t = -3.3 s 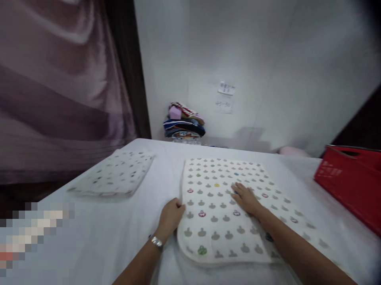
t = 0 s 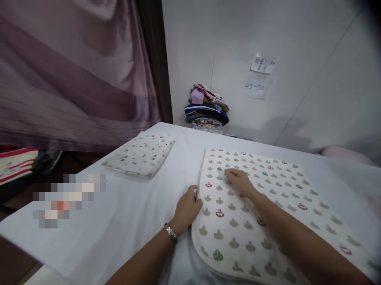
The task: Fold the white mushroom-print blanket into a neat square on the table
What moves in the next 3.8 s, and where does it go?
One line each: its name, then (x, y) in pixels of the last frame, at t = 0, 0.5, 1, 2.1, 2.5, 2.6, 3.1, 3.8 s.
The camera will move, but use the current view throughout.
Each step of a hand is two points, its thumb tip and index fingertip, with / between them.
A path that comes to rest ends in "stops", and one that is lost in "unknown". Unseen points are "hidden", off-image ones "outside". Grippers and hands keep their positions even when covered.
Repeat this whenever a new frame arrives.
white mushroom-print blanket: (262, 202) (262, 211) (261, 210) (263, 208) (262, 207) (263, 206) (265, 208) (266, 208)
left hand: (199, 200)/(198, 188) (201, 200)/(198, 187) (199, 194)/(198, 188) (200, 189)/(202, 194) (199, 189)/(202, 194) (200, 186)/(202, 193) (198, 190)/(200, 194) (199, 192)/(199, 194)
right hand: (229, 171)/(226, 171) (200, 189)/(204, 192) (202, 192)/(204, 194) (202, 188)/(205, 192) (203, 188)/(204, 192) (203, 188)/(204, 191) (214, 210)/(205, 202) (212, 193)/(213, 181)

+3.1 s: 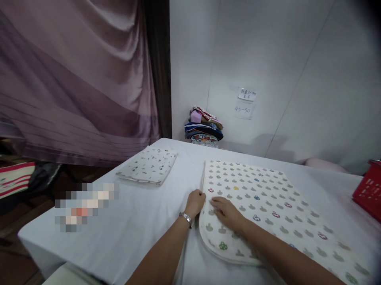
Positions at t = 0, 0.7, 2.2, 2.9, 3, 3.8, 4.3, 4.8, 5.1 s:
left hand: (202, 194)/(203, 197) (203, 195)/(203, 197) (204, 198)/(205, 202) (206, 196)/(204, 203) (206, 193)/(204, 204) (206, 210)/(206, 215) stops
right hand: (217, 209)/(209, 202) (214, 196)/(214, 186) (202, 219)/(205, 212) (207, 223)/(204, 214) (208, 222)/(204, 215) (204, 213)/(206, 216) (203, 210)/(208, 212) (203, 212)/(208, 215) (206, 214)/(208, 215)

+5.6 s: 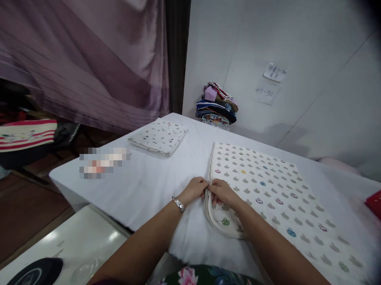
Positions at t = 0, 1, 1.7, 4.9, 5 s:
white mushroom-print blanket: (263, 190) (263, 189) (262, 188) (238, 173) (237, 172)
left hand: (209, 182)/(207, 188) (213, 183)/(212, 188) (207, 172)/(207, 174) (203, 171)/(202, 169) (203, 171)/(202, 167)
right hand: (208, 189)/(211, 189) (212, 180)/(214, 183) (211, 182)/(212, 182) unknown

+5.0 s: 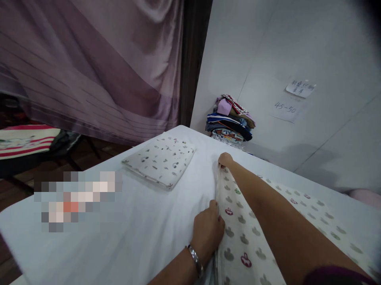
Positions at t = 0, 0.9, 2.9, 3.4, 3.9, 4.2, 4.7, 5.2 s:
white mushroom-print blanket: (274, 234) (278, 235) (312, 262) (332, 283) outside outside outside outside
left hand: (218, 219)/(216, 209) (217, 218)/(219, 211) (229, 258)/(217, 239) (234, 284)/outside outside outside outside outside

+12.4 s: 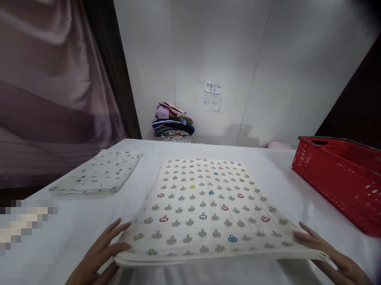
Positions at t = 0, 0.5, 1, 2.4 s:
white mushroom-print blanket: (211, 207) (206, 204) (205, 188) (206, 187)
left hand: (116, 261)/(126, 250) (135, 199)/(139, 197) (165, 164)/(166, 166) (204, 166)/(201, 166)
right hand: (312, 260)/(298, 244) (275, 190)/(271, 190) (243, 167)/(245, 170) (242, 165)/(245, 171)

